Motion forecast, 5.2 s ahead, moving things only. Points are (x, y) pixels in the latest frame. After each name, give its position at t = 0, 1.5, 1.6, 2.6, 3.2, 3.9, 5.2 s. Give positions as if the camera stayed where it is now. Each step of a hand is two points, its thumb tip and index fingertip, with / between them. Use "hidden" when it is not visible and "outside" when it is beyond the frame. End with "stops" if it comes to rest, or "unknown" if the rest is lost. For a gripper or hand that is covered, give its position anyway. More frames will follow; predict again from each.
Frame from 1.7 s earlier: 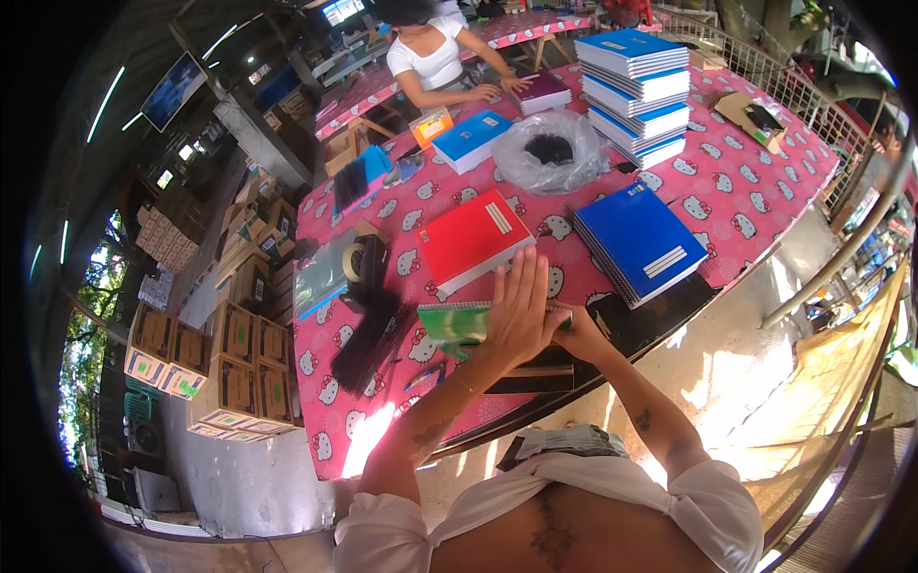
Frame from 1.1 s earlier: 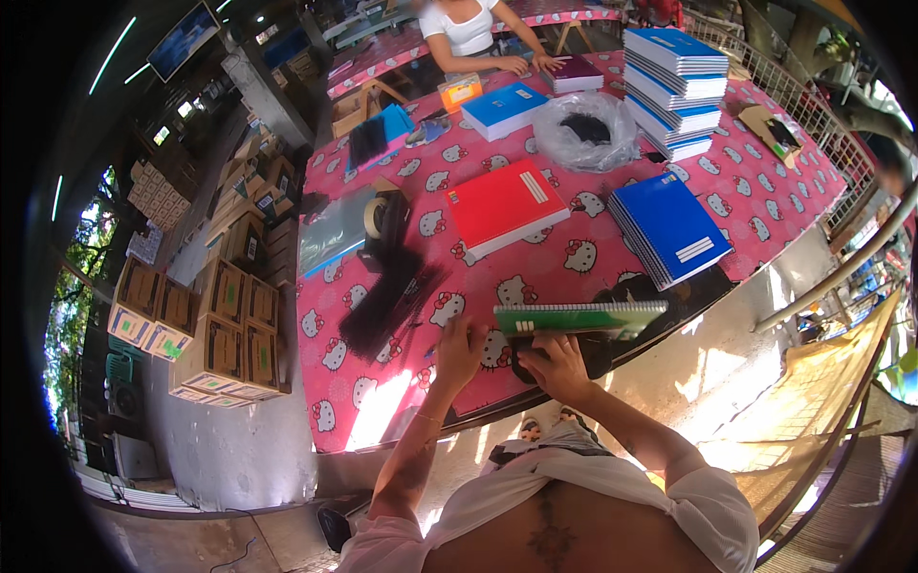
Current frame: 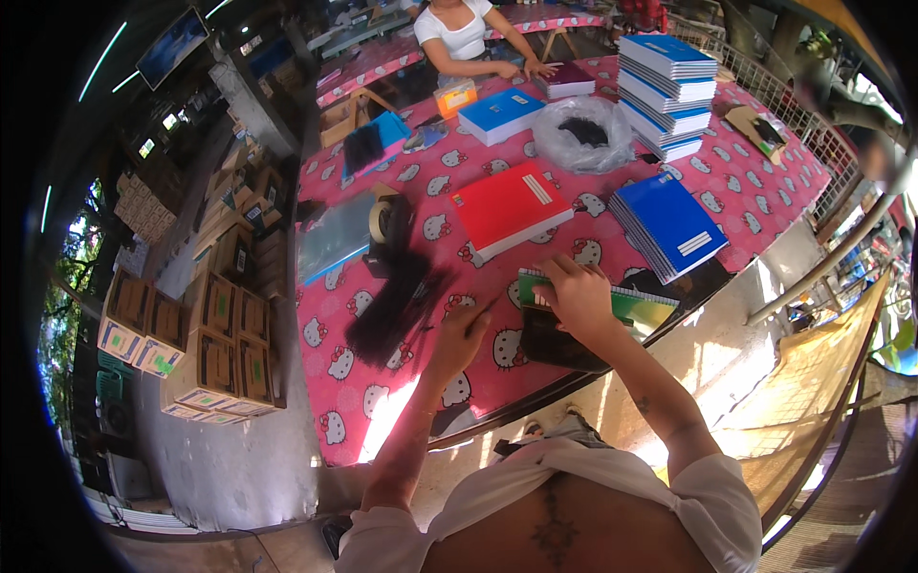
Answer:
green spiral notebook: (600, 304) (666, 228) (663, 228) (672, 219) stops
red notebook: (511, 206) (511, 206) (511, 206) (513, 205) (582, 201) (576, 301) (567, 278)
blue-handled pliers: (483, 311) hidden hidden hidden (454, 340) stops
left hand: (487, 326)/(489, 311) (645, 201)/(628, 177) (643, 202)/(625, 178) (521, 233)/(514, 218) (560, 175)/(557, 169) (573, 297)/(579, 275) (487, 286)/(483, 274)
right hand: (544, 283)/(548, 267) (673, 246)/(669, 262) (671, 246)/(668, 263) (639, 295)/(642, 274) (630, 261)/(657, 219) (604, 318)/(618, 290) (511, 272)/(507, 264)

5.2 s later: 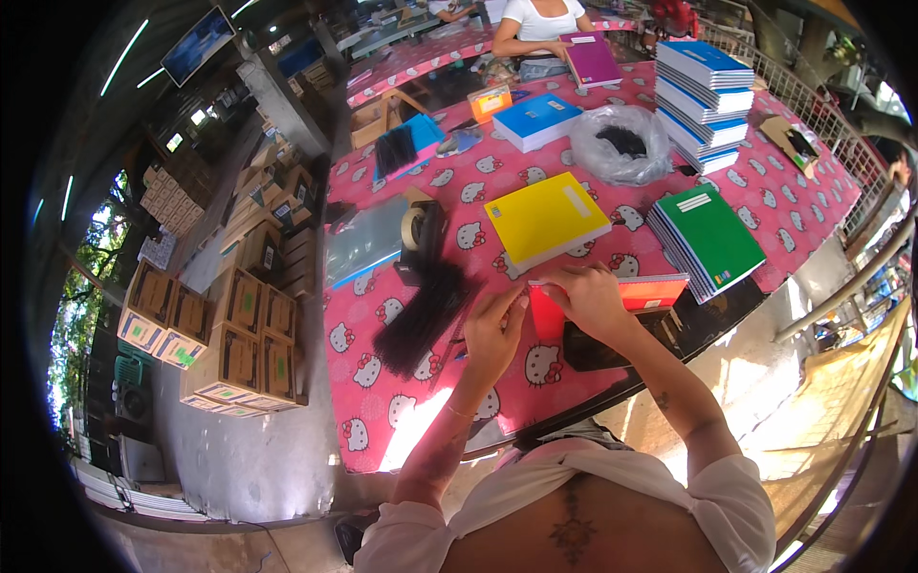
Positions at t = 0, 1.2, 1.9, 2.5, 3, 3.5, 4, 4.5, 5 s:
black spiral binding coil: (502, 297) (533, 286) (541, 286) (539, 281) (565, 276) (586, 277) (612, 290) (600, 288) (581, 285)
left hand: (525, 302)/(521, 289) (543, 294)/(540, 275) (547, 290)/(540, 271) (578, 333)/(555, 290) (583, 350)/(565, 309) (594, 307)/(569, 263) (603, 298)/(586, 266) (600, 267)/(573, 223) (621, 305)/(608, 256)
right hand: (550, 288)/(547, 281) (554, 294)/(551, 280) (581, 295)/(568, 280) (577, 286)/(568, 273) (602, 289)/(598, 274) (602, 291)/(605, 280) (662, 307)/(656, 259) (638, 307)/(630, 287) (633, 304)/(625, 282)

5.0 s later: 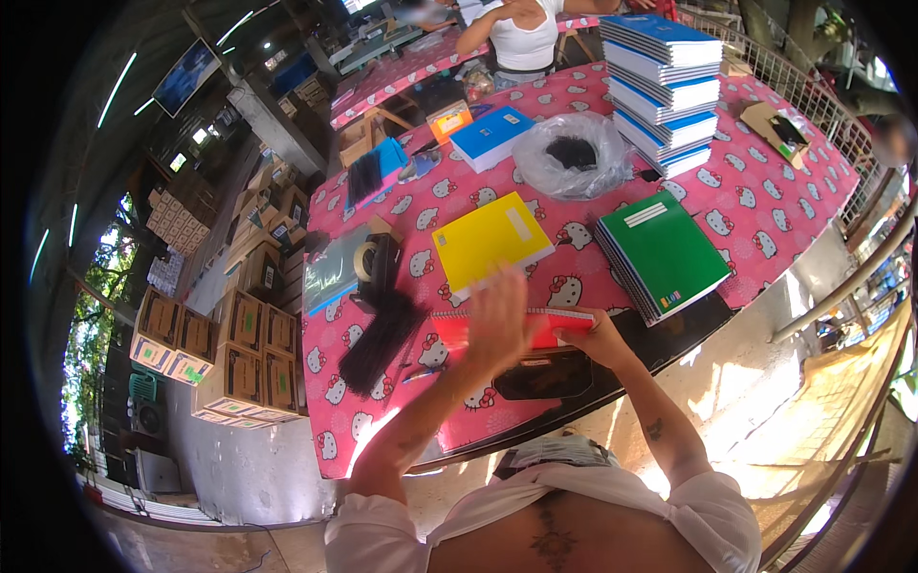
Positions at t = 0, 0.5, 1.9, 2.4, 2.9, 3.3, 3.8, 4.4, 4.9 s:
red notebook: (514, 329) (509, 330) (551, 345) (543, 342) (579, 291) (653, 252) (663, 250) stops
yellow notebook: (492, 244) (492, 244) (492, 244) (492, 244) (492, 244) (492, 244) (492, 240) (497, 240) (559, 313)
blue-handled pliers: (423, 372) (423, 372) (465, 373) (450, 380) (439, 386) (431, 390) stops
black spiral binding coil: (514, 312) (507, 311) (550, 328) (540, 326) (576, 243) (615, 269) (626, 265) stops
left hand: (547, 334)/(530, 286) (577, 373)/(573, 317) (454, 355)/(479, 352) (453, 373)/(453, 352) (531, 279)/(535, 250) (628, 262)/(613, 240) (539, 252)/(531, 241) (477, 221)/(480, 210) (545, 310)/(555, 298)
right hand: (559, 334)/(552, 310) (557, 335)/(552, 310) (492, 328)/(497, 319) (501, 335)/(499, 311) (717, 266)/(721, 250) (706, 272)/(710, 256) (742, 269)/(744, 258) (597, 294)/(610, 259) (600, 337)/(605, 315)

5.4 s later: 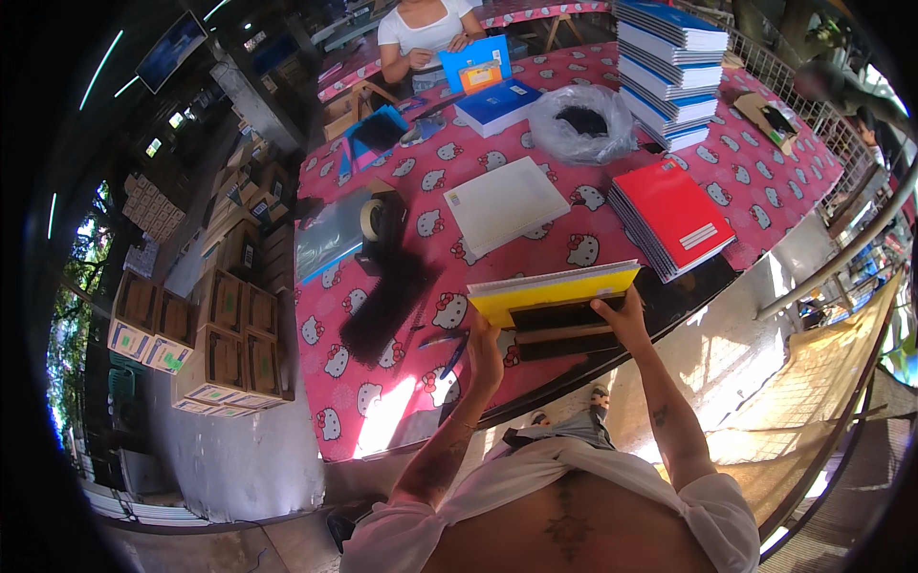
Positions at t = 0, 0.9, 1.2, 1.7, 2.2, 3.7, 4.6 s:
black spiral binding coil: hidden (459, 295) (461, 292) (470, 287) (483, 283) (533, 267) (569, 275)
left hand: (483, 321)/(469, 297) (471, 306)/(467, 291) (473, 300)/(470, 290) (478, 288)/(468, 273) (487, 292)/(484, 283) (528, 264)/(492, 223) (556, 304)/(538, 266)
right hand: (592, 303)/(608, 273) (496, 287)/(492, 280) (495, 284)/(495, 278) (497, 288)/(497, 282) (503, 292)/(493, 277) (563, 281)/(559, 268) (602, 287)/(588, 256)

